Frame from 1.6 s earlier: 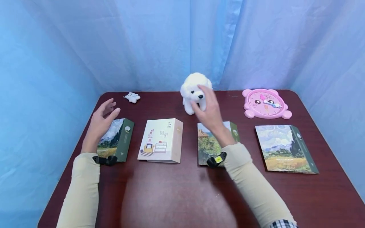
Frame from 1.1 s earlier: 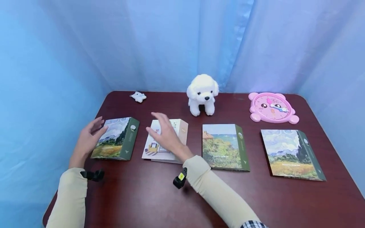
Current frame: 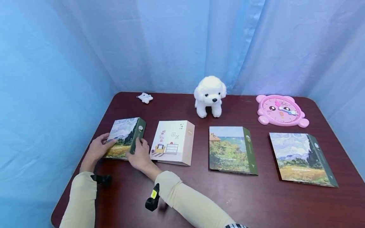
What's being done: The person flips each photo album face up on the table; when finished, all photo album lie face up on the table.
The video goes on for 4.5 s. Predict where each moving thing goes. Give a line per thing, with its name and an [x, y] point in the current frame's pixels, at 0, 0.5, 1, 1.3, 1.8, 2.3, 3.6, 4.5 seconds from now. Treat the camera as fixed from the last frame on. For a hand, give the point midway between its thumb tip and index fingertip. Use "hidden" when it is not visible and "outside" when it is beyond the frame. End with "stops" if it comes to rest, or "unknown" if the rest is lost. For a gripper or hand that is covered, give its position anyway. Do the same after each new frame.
green photo album with wheat field and cypress cover: [124, 138] [127, 136] [132, 134] [134, 132] [130, 129] [122, 129] [121, 136] [120, 137]
left hand: [116, 135] [120, 136] [128, 135] [131, 132] [128, 123] [116, 123] [111, 133] [104, 127]
right hand: [136, 143] [137, 140] [145, 134] [145, 130] [139, 125] [130, 131] [135, 143] [145, 128]

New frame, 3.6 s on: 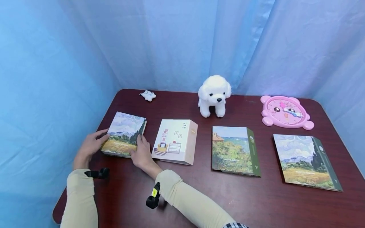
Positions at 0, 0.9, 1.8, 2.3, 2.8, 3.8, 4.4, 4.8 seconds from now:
cream photo album with furniture illustration: [176, 141] [176, 141] [175, 142] [177, 141] [183, 138] [186, 133] [175, 133] [170, 134]
left hand: [114, 130] [107, 125] [160, 129] [170, 136] [176, 137] [183, 126] [174, 123] [169, 124]
right hand: [138, 141] [148, 127] [193, 132] [194, 134] [197, 130] [196, 123] [186, 123] [181, 129]

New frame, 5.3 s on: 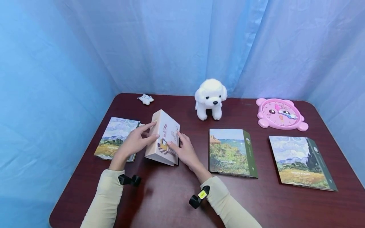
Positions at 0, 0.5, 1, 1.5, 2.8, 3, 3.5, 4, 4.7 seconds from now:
left hand: [161, 128] [160, 134] [158, 136] [153, 136] [198, 135] [208, 140] [217, 146] [222, 148] [228, 146]
right hand: [176, 136] [179, 137] [178, 140] [176, 142] [244, 140] [250, 146] [246, 147] [247, 143] [249, 140]

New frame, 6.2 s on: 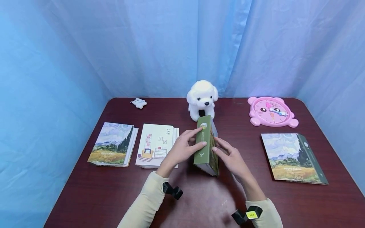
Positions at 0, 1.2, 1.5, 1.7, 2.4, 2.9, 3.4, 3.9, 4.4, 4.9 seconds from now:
left hand: [207, 134] [200, 139] [196, 140] [194, 141] [191, 131] [219, 134] [250, 144] [266, 151] [271, 157] [273, 159]
right hand: [216, 142] [218, 144] [216, 145] [215, 146] [221, 145] [251, 142] [294, 146] [310, 154] [306, 153] unknown

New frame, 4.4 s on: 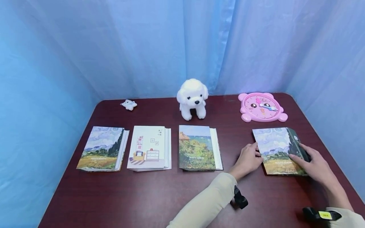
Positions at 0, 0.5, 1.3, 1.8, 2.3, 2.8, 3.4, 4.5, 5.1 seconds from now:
green photo album with wheat field and cypress cover: [283, 151] [283, 150] [283, 146] [277, 144] [271, 143] [262, 142] [251, 146] [258, 148] [255, 149]
left hand: [263, 152] [265, 155] [265, 156] [265, 146] [266, 138] [257, 138] [247, 140] [245, 145] [239, 146]

